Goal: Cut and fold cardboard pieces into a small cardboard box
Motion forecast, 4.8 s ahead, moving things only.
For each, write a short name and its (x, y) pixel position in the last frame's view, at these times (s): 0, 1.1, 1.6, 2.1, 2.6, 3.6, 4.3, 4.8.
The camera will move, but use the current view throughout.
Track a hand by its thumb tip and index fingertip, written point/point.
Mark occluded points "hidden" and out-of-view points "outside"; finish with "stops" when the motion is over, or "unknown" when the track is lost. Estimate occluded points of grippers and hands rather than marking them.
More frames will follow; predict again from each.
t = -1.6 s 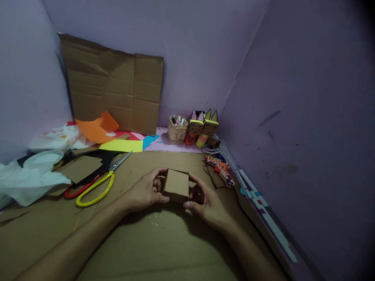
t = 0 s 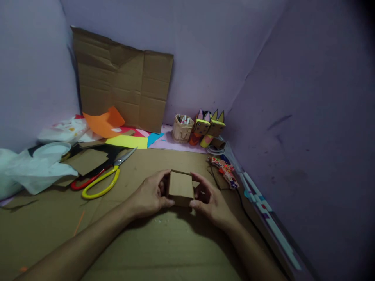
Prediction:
left hand: (175, 203)/(177, 176) (175, 199)/(172, 175) (176, 199)/(174, 176) (175, 202)/(174, 178) (174, 204)/(176, 171) (175, 204)/(178, 185) (181, 206)/(184, 179) (184, 210)/(187, 180)
right hand: (188, 202)/(190, 174) (197, 203)/(202, 206) (192, 205)/(193, 198) (194, 206)/(189, 207) (195, 207)/(191, 206) (179, 201)/(193, 171) (174, 205)/(191, 173) (175, 206)/(194, 172)

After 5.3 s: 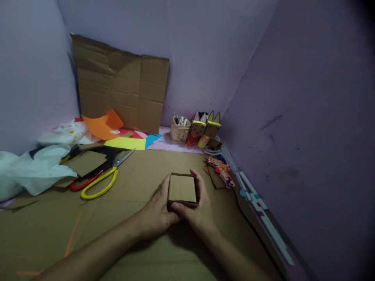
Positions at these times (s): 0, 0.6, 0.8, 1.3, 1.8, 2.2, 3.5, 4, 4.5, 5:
small cardboard box: (182, 191) (181, 191) (180, 191) (174, 188) (176, 188) (175, 191) (181, 192) (178, 196) (181, 198) (181, 199)
left hand: (185, 213)/(175, 173) (184, 212)/(168, 171) (184, 210)/(170, 172) (178, 204)/(184, 186) (179, 201)/(175, 168) (180, 201)/(172, 169) (180, 204)/(170, 173) (176, 210)/(182, 179) (180, 212)/(187, 188) (176, 211)/(181, 186)
right hand: (172, 203)/(190, 171) (171, 204)/(186, 173) (174, 206)/(186, 171) (179, 211)/(186, 170) (185, 211)/(186, 173) (193, 204)/(186, 169) (192, 193)/(183, 183) (188, 204)/(185, 191) (182, 212)/(184, 196) (187, 211)/(185, 189)

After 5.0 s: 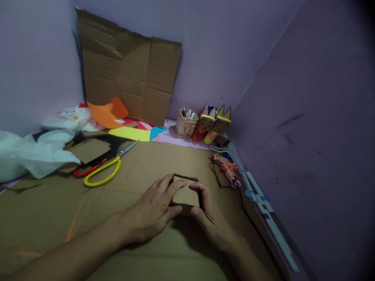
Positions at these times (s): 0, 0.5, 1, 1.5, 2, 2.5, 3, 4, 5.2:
small cardboard box: (186, 194) (184, 194) (183, 194) (185, 190) (170, 177) (162, 173) (165, 175) (179, 186) (176, 179)
left hand: (180, 206)/(186, 181) (180, 201)/(174, 173) (175, 187)/(178, 171) (191, 208)/(180, 167) (175, 178)/(169, 159) (156, 159)/(168, 159) (159, 161)/(176, 161) (168, 199)/(181, 160) (177, 197)/(173, 163)
right hand: (191, 208)/(191, 185) (188, 212)/(191, 179) (191, 209)/(193, 178) (192, 200)/(197, 171) (179, 199)/(180, 159) (161, 201)/(174, 160) (152, 196)/(179, 158) (186, 198)/(181, 157) (178, 200)/(181, 178)

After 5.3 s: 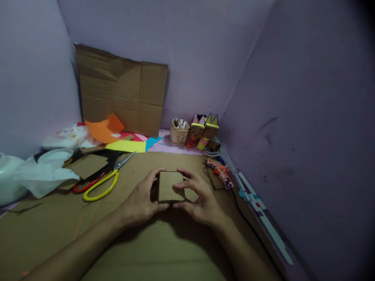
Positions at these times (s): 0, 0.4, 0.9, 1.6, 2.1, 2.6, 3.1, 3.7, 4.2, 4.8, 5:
small cardboard box: (172, 187) (168, 194) (164, 188) (168, 184) (171, 184) (175, 192) (171, 191) stops
left hand: (172, 203)/(168, 171) (168, 191)/(169, 176) (161, 180)/(167, 173) (166, 184)/(164, 167) (171, 199)/(163, 168) (175, 206)/(171, 174) (172, 204)/(170, 176) (173, 206)/(161, 173) (169, 209)/(162, 171) (171, 208)/(164, 172) (169, 199)/(160, 169)
right hand: (174, 207)/(175, 188) (180, 188)/(173, 179) (179, 189)/(172, 169) (172, 201)/(181, 168) (172, 205)/(186, 171) (173, 206)/(185, 172) (168, 199)/(178, 177) (167, 201)/(180, 173) (168, 205)/(179, 172) (161, 211)/(179, 169) (167, 208)/(176, 169)

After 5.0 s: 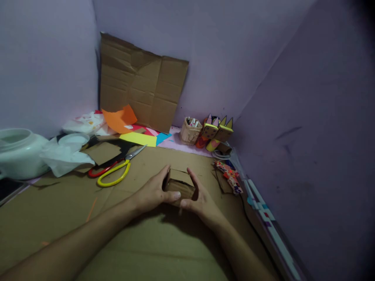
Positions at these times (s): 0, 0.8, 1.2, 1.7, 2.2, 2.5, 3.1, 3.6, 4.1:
left hand: (181, 195)/(170, 165) (181, 187)/(174, 165) (181, 193)/(176, 166) (183, 194)/(178, 170) unknown
right hand: (180, 203)/(187, 167) (188, 197)/(184, 170) (190, 200)/(184, 172) (174, 214)/(182, 176) (173, 212)/(181, 176) (183, 204)/(184, 175) (182, 205)/(184, 175) (180, 204)/(184, 175) (191, 209)/(183, 176)

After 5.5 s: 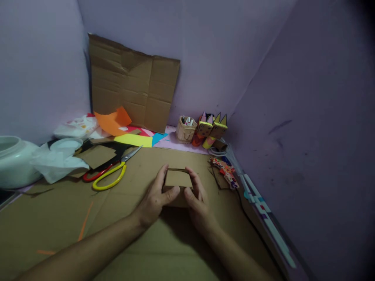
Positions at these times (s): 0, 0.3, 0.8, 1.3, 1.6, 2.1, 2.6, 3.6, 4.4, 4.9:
small cardboard box: (178, 187) (177, 186) (181, 185) (180, 193) (181, 194) (182, 204) (181, 196) (181, 188) (182, 189) (185, 194)
left hand: (177, 185)/(169, 165) (177, 173)/(175, 164) (184, 197)/(171, 165) (180, 210)/(171, 169) (182, 214)/(173, 172) (186, 234)/(175, 176) (185, 215)/(175, 171) (176, 169)/(190, 174) (188, 193)/(170, 165) (187, 206)/(178, 170)
right hand: (185, 189)/(186, 170) (187, 177)/(184, 169) (191, 197)/(193, 169) (185, 218)/(199, 173) (186, 221)/(198, 173) (188, 241)/(199, 183) (186, 219)/(183, 189) (189, 173)/(180, 176) (195, 180)/(187, 174) (200, 193)/(192, 177)

